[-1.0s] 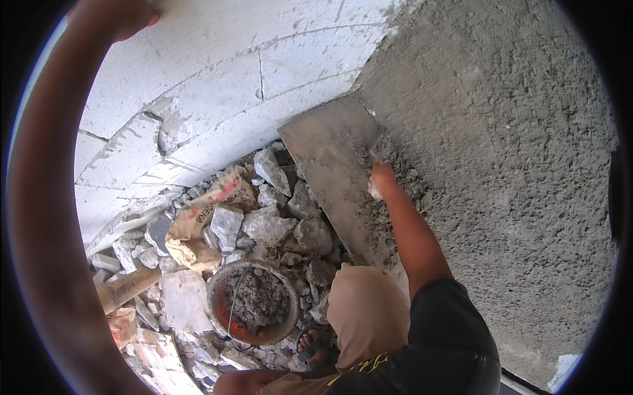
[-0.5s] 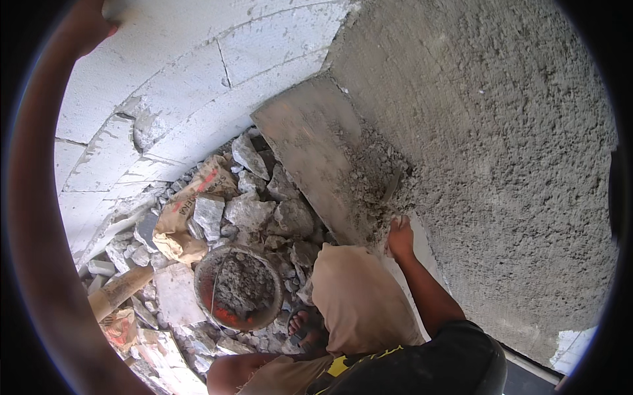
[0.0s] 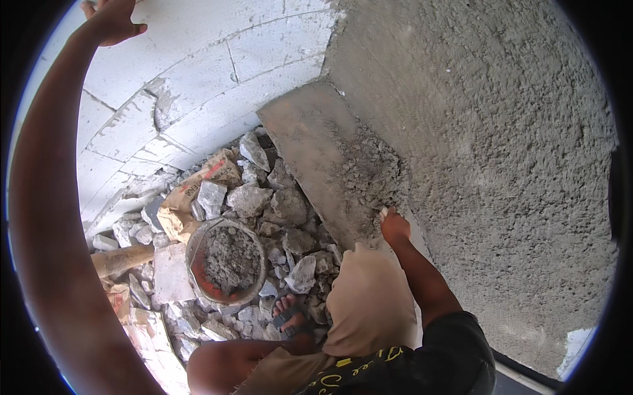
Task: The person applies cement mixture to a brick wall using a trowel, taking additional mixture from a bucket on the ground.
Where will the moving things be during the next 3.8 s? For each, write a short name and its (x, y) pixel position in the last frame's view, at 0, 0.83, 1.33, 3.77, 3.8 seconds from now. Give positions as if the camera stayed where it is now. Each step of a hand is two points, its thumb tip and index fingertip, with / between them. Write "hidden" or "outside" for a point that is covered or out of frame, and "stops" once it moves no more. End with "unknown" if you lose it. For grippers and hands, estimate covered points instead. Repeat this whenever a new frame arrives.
steel trowel with pale handle: (376, 195) (373, 194) (232, 268) (405, 224) (407, 215)
left hand: (142, 25)/outside (203, 273)/(194, 267) (192, 267)/(196, 270) (187, 275)/(190, 271) (188, 275)/(191, 270)
right hand: (381, 216)/(391, 214) (385, 211)/(395, 205) (273, 251)/(263, 249) (407, 242)/(415, 238) (411, 238)/(420, 234)

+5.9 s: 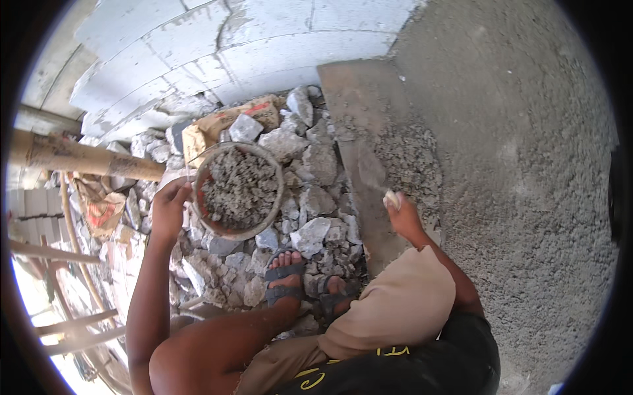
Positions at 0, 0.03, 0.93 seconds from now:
steel trowel with pale handle: (374, 174) (372, 183) (405, 150)
right hand: (386, 202)/(394, 196) (387, 207)/(394, 202) (413, 167)/(421, 166)

